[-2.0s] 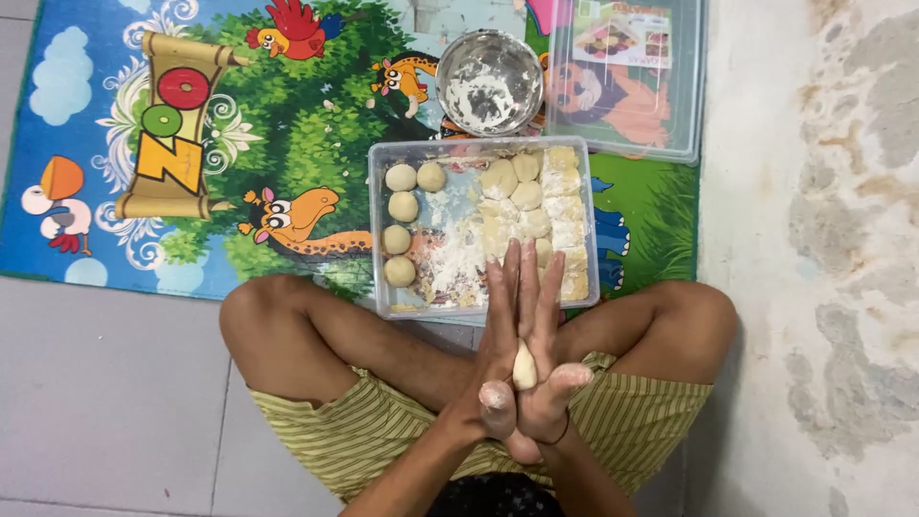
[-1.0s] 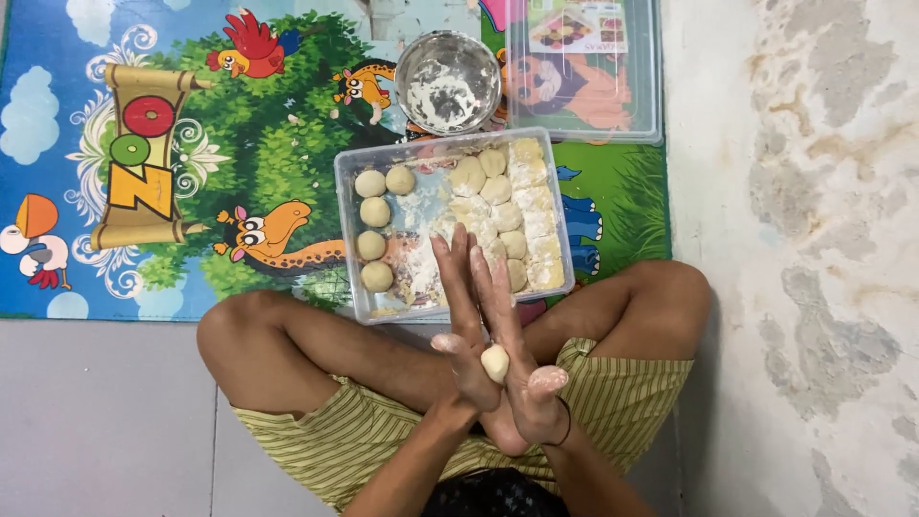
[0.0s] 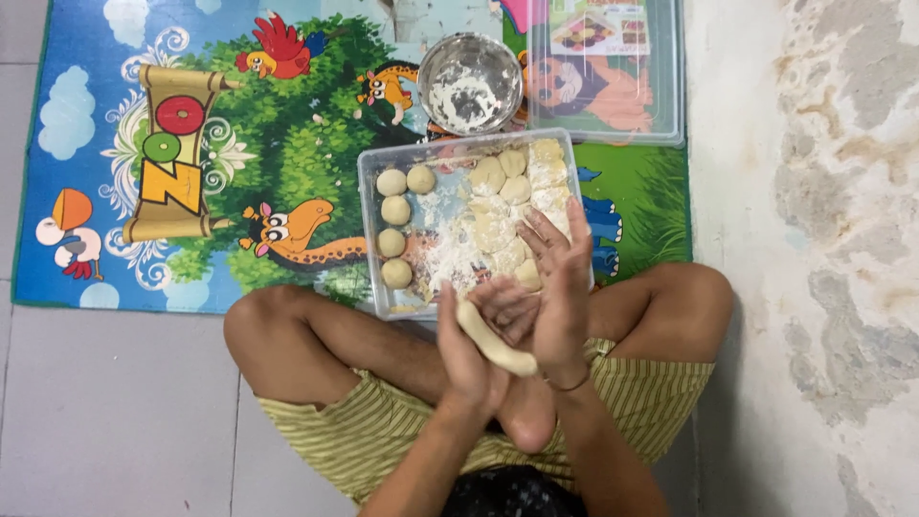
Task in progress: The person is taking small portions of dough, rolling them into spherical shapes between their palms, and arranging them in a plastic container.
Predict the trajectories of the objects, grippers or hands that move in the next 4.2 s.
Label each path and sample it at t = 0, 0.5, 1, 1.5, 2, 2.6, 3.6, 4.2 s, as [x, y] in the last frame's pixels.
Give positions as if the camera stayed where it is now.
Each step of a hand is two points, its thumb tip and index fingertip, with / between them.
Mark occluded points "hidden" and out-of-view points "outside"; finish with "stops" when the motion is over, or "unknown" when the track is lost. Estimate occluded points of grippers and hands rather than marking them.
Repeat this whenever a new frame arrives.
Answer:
small pale dough piece: [492, 345] [530, 362] [526, 349] [514, 349] [518, 350] [507, 343] [494, 350] [495, 332]
left hand: [436, 286]/[503, 276] [511, 325]/[543, 270] [504, 309]/[480, 253] [479, 298]/[451, 231] [502, 376]/[517, 274] [458, 278]/[439, 211] [448, 272]/[455, 227] [440, 277]/[491, 279]
right hand: [573, 257]/[570, 205] [634, 296]/[603, 234] [565, 331]/[519, 251] [563, 344]/[514, 261] [546, 326]/[538, 237] [561, 394]/[494, 286] [537, 388]/[486, 298] [555, 264]/[544, 229]

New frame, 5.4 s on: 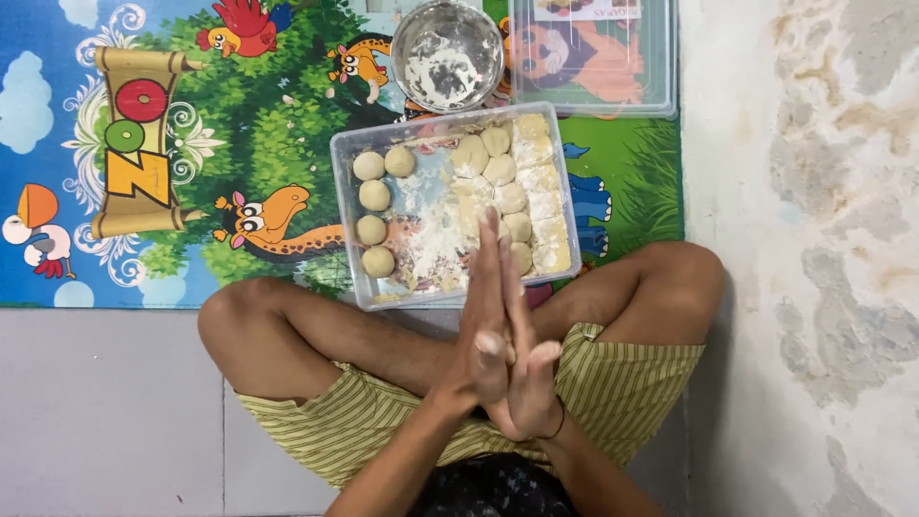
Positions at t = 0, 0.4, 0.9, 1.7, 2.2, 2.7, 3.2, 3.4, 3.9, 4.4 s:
small pale dough piece: [510, 349] [515, 352] [498, 351] [511, 335] [517, 328] [502, 339] [512, 349] [504, 348] [507, 352] [498, 343]
left hand: [459, 305]/[451, 206] [451, 294]/[436, 205] [468, 280]/[447, 213] [476, 274]/[502, 260] [496, 272]/[515, 254] [465, 313]/[443, 233] [437, 293]/[421, 200] [436, 307]/[422, 203] [449, 323]/[441, 216] [518, 325]/[459, 247]
right hand: [550, 347]/[498, 251] [559, 321]/[536, 222] [536, 355]/[493, 258] [524, 282]/[514, 210] [552, 284]/[536, 232] [550, 327]/[504, 247] [567, 326]/[534, 222] [566, 358]/[504, 218] [557, 366]/[505, 239] [562, 330]/[547, 240]

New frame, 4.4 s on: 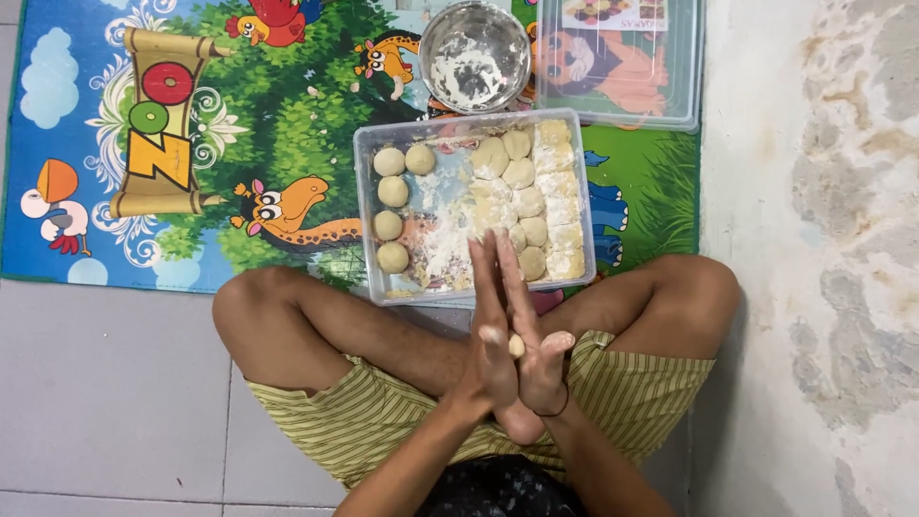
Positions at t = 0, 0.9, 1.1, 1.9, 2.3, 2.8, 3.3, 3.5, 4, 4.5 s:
small pale dough piece: [515, 346] [518, 327] [548, 343] [552, 340] [529, 337] [547, 339] [512, 337] [514, 336] [520, 336] [527, 335]
left hand: [537, 329]/[482, 247] [486, 274]/[506, 250] [543, 308]/[566, 277] [538, 310]/[529, 226] [506, 319]/[523, 240] [539, 327]/[546, 250] [483, 286]/[485, 216] [531, 286]/[514, 222] [512, 294]/[502, 244] [510, 303]/[520, 235]
right hand: [582, 337]/[570, 247] [600, 285]/[571, 246] [631, 277]/[590, 232] [612, 347]/[570, 242] [583, 306]/[554, 229] [587, 309]/[557, 233] [535, 309]/[501, 269] [544, 314]/[521, 261] [492, 312]/[512, 227] [568, 383]/[561, 274]

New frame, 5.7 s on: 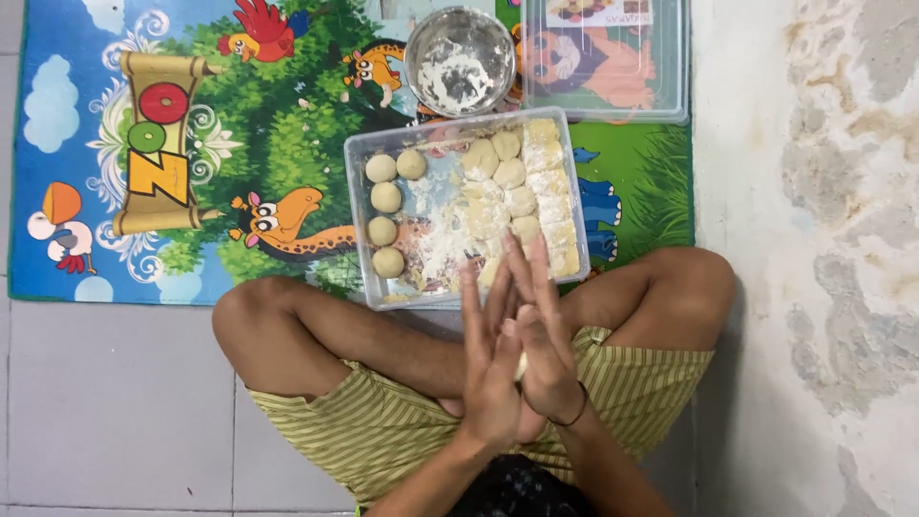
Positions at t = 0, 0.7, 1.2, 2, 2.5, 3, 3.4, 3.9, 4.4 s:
small pale dough piece: [521, 365] [522, 344] [488, 332] [493, 355] [503, 375] [530, 366] [484, 360] [519, 335] [515, 332]
left hand: [515, 317]/[496, 267] [503, 317]/[490, 265] [442, 276]/[430, 236] [462, 280]/[429, 243] [503, 351]/[468, 280] [514, 313]/[488, 259] [456, 337]/[436, 248] [508, 329]/[475, 276] [497, 272]/[454, 226]
right hand: [519, 310]/[534, 237] [545, 312]/[536, 230] [480, 341]/[501, 280] [500, 348]/[523, 291] [513, 321]/[550, 254] [531, 346]/[580, 277] [501, 331]/[541, 262] [522, 299]/[551, 229] [543, 352]/[563, 278]

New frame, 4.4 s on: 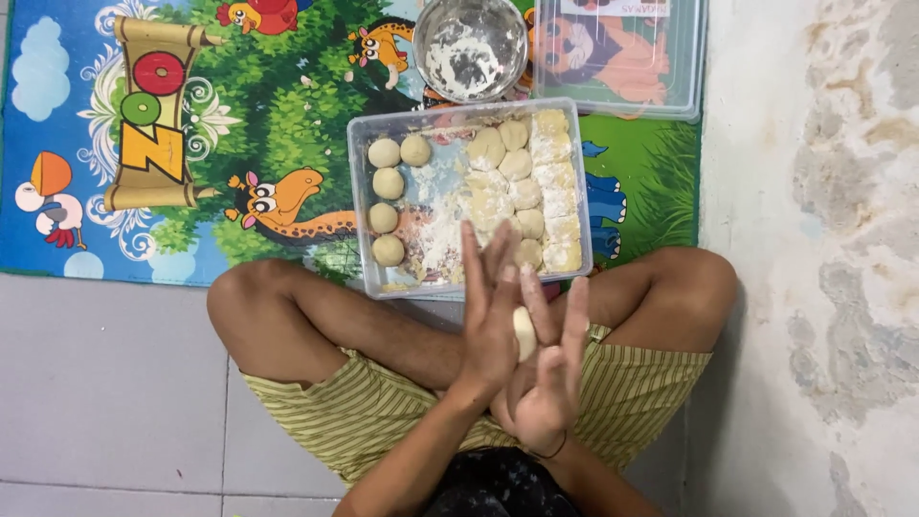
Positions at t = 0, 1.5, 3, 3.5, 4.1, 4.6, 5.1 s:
small pale dough piece: [524, 332] [501, 298] [525, 302] [468, 299] [510, 284] [467, 243] [471, 234]
left hand: [508, 270]/[464, 222] [447, 272]/[510, 279] [450, 273]/[471, 265] [452, 265]/[463, 285] [464, 241]/[483, 249] [437, 211]/[471, 231] [434, 210]/[457, 218]
right hand: [553, 353]/[575, 279] [533, 264]/[506, 263] [531, 256]/[530, 282] [541, 279]/[517, 295] [518, 243]/[506, 268] [508, 222]/[488, 224] [462, 235]/[463, 215]

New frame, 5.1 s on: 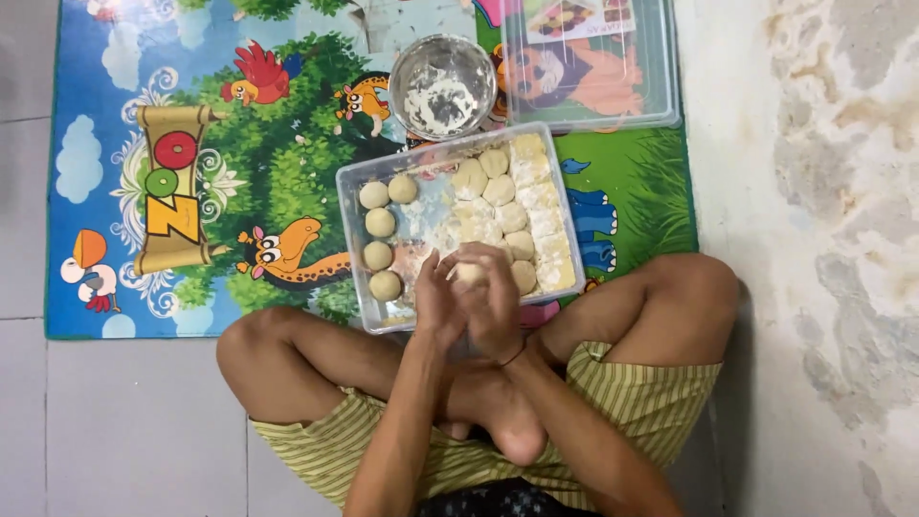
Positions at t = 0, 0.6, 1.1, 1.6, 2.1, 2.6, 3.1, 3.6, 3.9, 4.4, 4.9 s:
small pale dough piece: [470, 273] [502, 276] [460, 284] [476, 285] [492, 287] [454, 295] [457, 287] [486, 276] [486, 272] [522, 188] [461, 117]
left hand: [436, 251]/[460, 257] [464, 252]/[473, 259] [434, 243]/[445, 268] [449, 258]/[468, 264] [475, 256]/[496, 273] [434, 269]/[448, 283] [416, 265]/[453, 268] [420, 262]/[443, 261] [434, 266]/[446, 272] [476, 284]/[475, 264] [482, 283]/[479, 263]
right hand: [453, 277]/[455, 257] [507, 242]/[508, 265] [495, 247]/[479, 249] [475, 257]/[468, 263] [501, 245]/[501, 272] [487, 269]/[464, 262] [499, 247]/[479, 249] [495, 245]/[478, 257] [490, 246]/[479, 256] [499, 188]/[507, 175] [513, 70]/[534, 53]

